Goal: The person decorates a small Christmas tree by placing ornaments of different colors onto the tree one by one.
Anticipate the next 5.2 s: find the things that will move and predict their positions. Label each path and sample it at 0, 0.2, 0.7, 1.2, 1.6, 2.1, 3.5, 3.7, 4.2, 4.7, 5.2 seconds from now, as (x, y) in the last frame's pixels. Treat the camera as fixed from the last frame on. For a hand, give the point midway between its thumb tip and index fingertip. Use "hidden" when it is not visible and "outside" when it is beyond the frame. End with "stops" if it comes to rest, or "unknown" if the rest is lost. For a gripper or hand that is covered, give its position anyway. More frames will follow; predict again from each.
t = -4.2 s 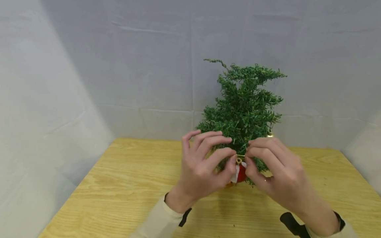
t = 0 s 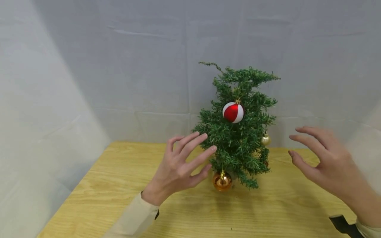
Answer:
small shiny red ball ornament: hidden hidden hidden hidden hidden hidden (290, 159) (295, 157) (299, 156) (288, 166) (260, 178)
left hand: (207, 155) (208, 157) (210, 157) (198, 157) (189, 159) (186, 161) (185, 162) (186, 162) (191, 165) (206, 176) (224, 182)
right hand: (282, 145) (279, 151) (267, 160) (261, 161) (259, 164) (261, 169) (278, 161) (282, 160) (286, 159) (277, 169) (249, 180)

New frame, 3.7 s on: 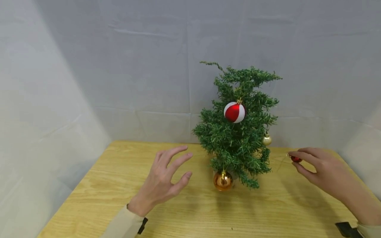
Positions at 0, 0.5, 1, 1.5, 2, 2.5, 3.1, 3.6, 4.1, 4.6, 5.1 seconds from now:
small shiny red ball ornament: (296, 157) (300, 156) (290, 166) (261, 178) (247, 184) (252, 190) (258, 197) (241, 194) (246, 170) (243, 163) (243, 168)
left hand: (187, 162) (192, 165) (207, 175) (225, 182) (227, 181) (217, 176) (219, 179) (222, 172) (231, 147) (230, 139) (230, 143)
right hand: (283, 160) (287, 159) (278, 169) (250, 180) (238, 187) (242, 191) (232, 190) (241, 181) (248, 151) (246, 145) (245, 151)

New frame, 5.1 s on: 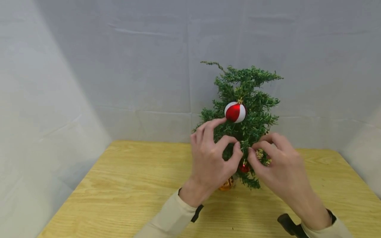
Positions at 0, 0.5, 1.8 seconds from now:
left hand: (230, 143) (232, 145) (199, 154)
right hand: (246, 151) (242, 158) (262, 159)

